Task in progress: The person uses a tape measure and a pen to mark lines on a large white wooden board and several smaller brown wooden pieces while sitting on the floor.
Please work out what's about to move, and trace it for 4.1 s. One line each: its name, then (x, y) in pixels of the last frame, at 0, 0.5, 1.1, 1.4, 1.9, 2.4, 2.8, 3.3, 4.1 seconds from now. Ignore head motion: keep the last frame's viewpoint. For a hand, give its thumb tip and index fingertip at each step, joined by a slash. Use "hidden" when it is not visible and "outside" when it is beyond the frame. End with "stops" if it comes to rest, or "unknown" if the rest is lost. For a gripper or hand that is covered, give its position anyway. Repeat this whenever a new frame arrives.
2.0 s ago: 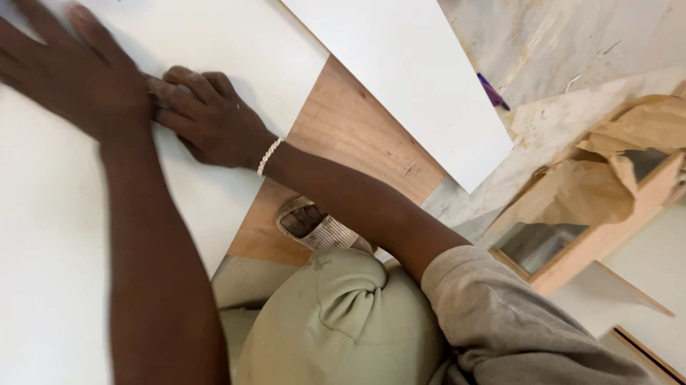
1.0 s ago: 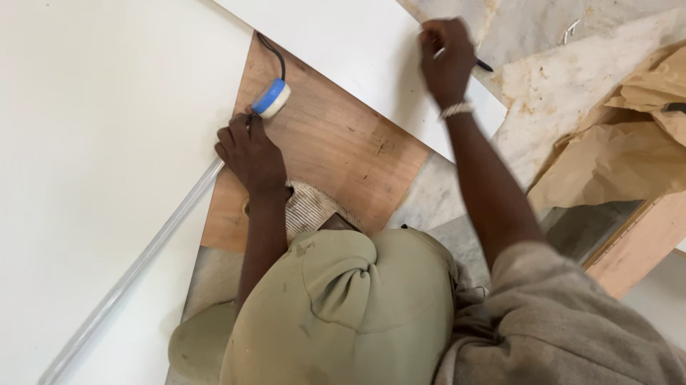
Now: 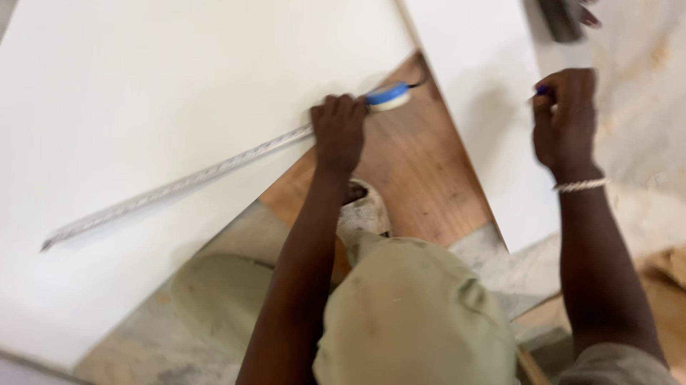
blue and white tape measure: (387, 97) (304, 80) (292, 83) (304, 88) (342, 42) (218, 47) (137, 35) (122, 17) outside
black pen with blue cap: (542, 92) (491, 67) (355, 74) (359, 52) (415, 14) (272, 40) outside (176, 11) outside
narrow white board: (493, 107) (493, 77) outside stops
left hand: (360, 110)/(360, 104) (289, 95)/(287, 97) (281, 117)/(274, 101) (267, 123)/(263, 113) (126, 168)/(119, 165) (108, 132)/(147, 117) (81, 122)/(98, 113) (60, 104)/(75, 97) (137, 61)/(117, 56)
right hand: (540, 100)/(541, 93) (433, 54)/(422, 28) (305, 126)/(274, 91) (309, 119)/(288, 100) (385, 21)/(355, 26) (229, 56)/(202, 60) (141, 56)/(132, 57) (139, 31)/(126, 32) outside

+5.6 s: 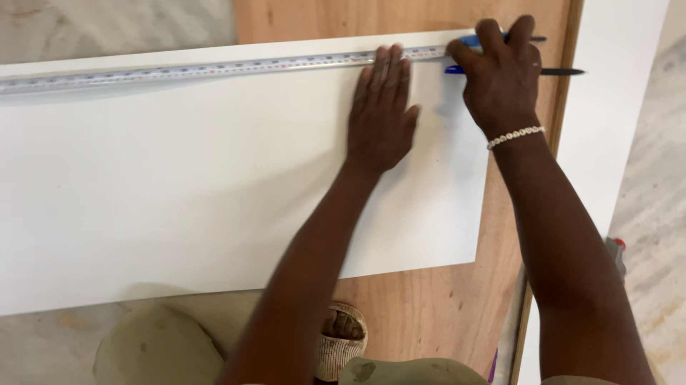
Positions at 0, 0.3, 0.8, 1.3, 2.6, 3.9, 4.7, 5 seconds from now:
blue and white tape measure: (472, 42) (463, 48) (464, 50) (534, 41) (570, 37) (580, 21) (575, 29) (576, 27)
black pen with blue cap: (514, 71) (510, 74) outside (483, 14) (554, 7) (544, 17) (535, 31) (535, 30)
left hand: (417, 108)/(400, 59) (437, 91)/(421, 49) (442, 97)/(421, 50) (436, 91)/(419, 46) (433, 92)/(419, 44) (454, 94)/(450, 48) stops
right hand: (481, 60)/(459, 57) (466, 49)/(447, 30) outside (461, 2)/(474, 6) (518, 13)/(502, 13) (478, 41)/(499, 35) (468, 45)/(488, 43) (469, 47)/(488, 45)

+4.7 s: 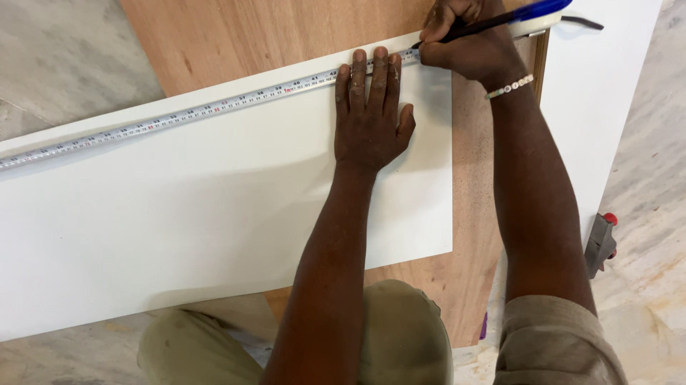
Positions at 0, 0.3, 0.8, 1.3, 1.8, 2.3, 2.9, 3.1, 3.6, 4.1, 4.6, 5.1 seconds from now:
blue and white tape measure: (536, 19) (538, 17) (536, 19) (532, 46) (333, 196) (336, 303) (362, 347) (368, 311) (376, 372) (375, 327) stops
black pen with blue cap: (491, 22) (492, 19) (493, 21) (392, 153) (326, 240) (323, 343) (353, 357) (350, 334) (360, 382) (357, 340) (361, 332) (363, 331)
left hand: (406, 101)/(393, 55) (407, 102)/(393, 54) (407, 101)/(393, 54) (409, 101)/(396, 54) (296, 207)/(283, 178) (273, 288)/(261, 275) (312, 278)/(317, 262) (361, 288)/(352, 275) (340, 231)/(341, 232) (355, 248)/(355, 247) (359, 253)/(345, 259) (359, 251)/(344, 258)

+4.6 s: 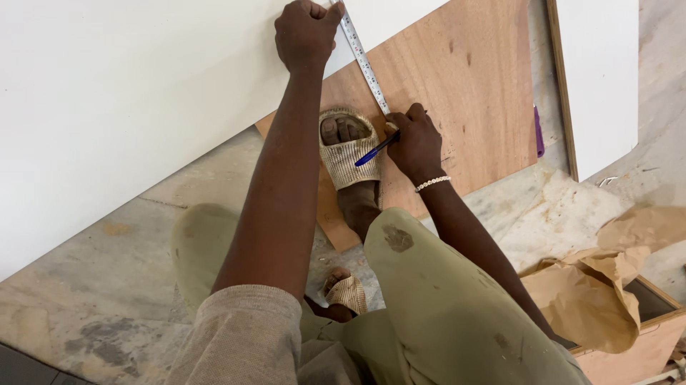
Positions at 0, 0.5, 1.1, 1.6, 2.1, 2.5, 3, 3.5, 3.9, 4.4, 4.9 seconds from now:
blue and white tape measure: (392, 124) (393, 124) (386, 119) (364, 116) (292, 136) (315, 138) (300, 150) (298, 145) (298, 125) (291, 86) (286, 85)
black pen with blue cap: (383, 144) (384, 141) (374, 151) (371, 162) (317, 184) (344, 174) (331, 180) (328, 174) (328, 159) (315, 125) (311, 122)
left hand: (341, 4)/(328, 25) (342, 9)/(327, 27) (324, 12)/(320, 29) (141, 160)/(151, 159) (190, 163)/(208, 153) (130, 203)/(145, 196) (134, 207)/(154, 204) (131, 205)/(151, 200) (144, 196)/(161, 186) (268, 158)/(264, 155) (280, 127)/(259, 108)
right hand: (388, 132)/(388, 119) (387, 131)/(388, 119) (383, 124)/(380, 113) (381, 128)/(348, 119) (308, 154)/(276, 154) (328, 146)/(303, 147) (317, 154)/(295, 154) (312, 149)/(296, 148) (318, 134)/(296, 132) (304, 94)/(289, 97) (302, 90)/(288, 90)

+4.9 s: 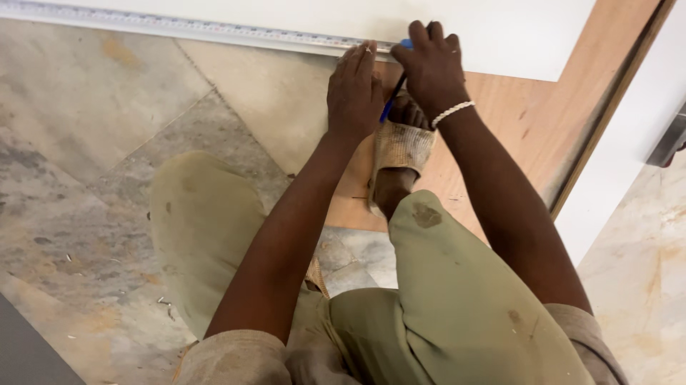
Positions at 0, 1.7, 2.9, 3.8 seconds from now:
blue and white tape measure: (406, 46) (544, 77) (543, 75) (530, 70)
black pen with blue cap: (396, 92) (542, 106) (555, 70) (570, 78)
left hand: (376, 75)/(371, 47) (519, 64)/(513, 66) (514, 55)/(508, 51) (519, 68)/(506, 58)
right hand: (411, 61)/(399, 52) (573, 99)/(571, 96) (567, 52)/(538, 26) (537, 70)/(549, 73)

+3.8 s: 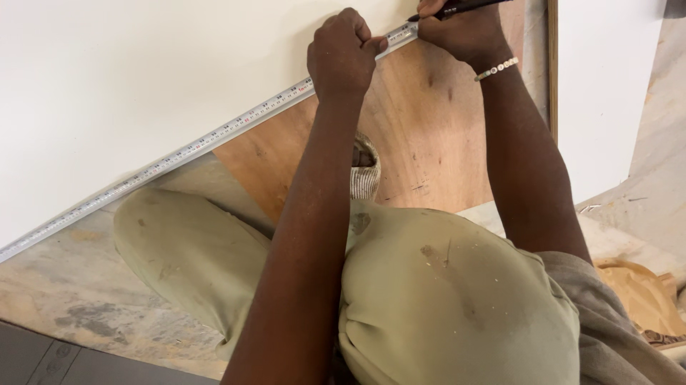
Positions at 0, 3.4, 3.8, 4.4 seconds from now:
blue and white tape measure: (399, 37) (401, 33) (403, 33) outside
black pen with blue cap: (461, 7) hidden (416, 19) (476, 6)
left hand: (387, 41)/(362, 45) (381, 54)/(389, 27) (382, 55)/(390, 31) (381, 56)/(393, 33)

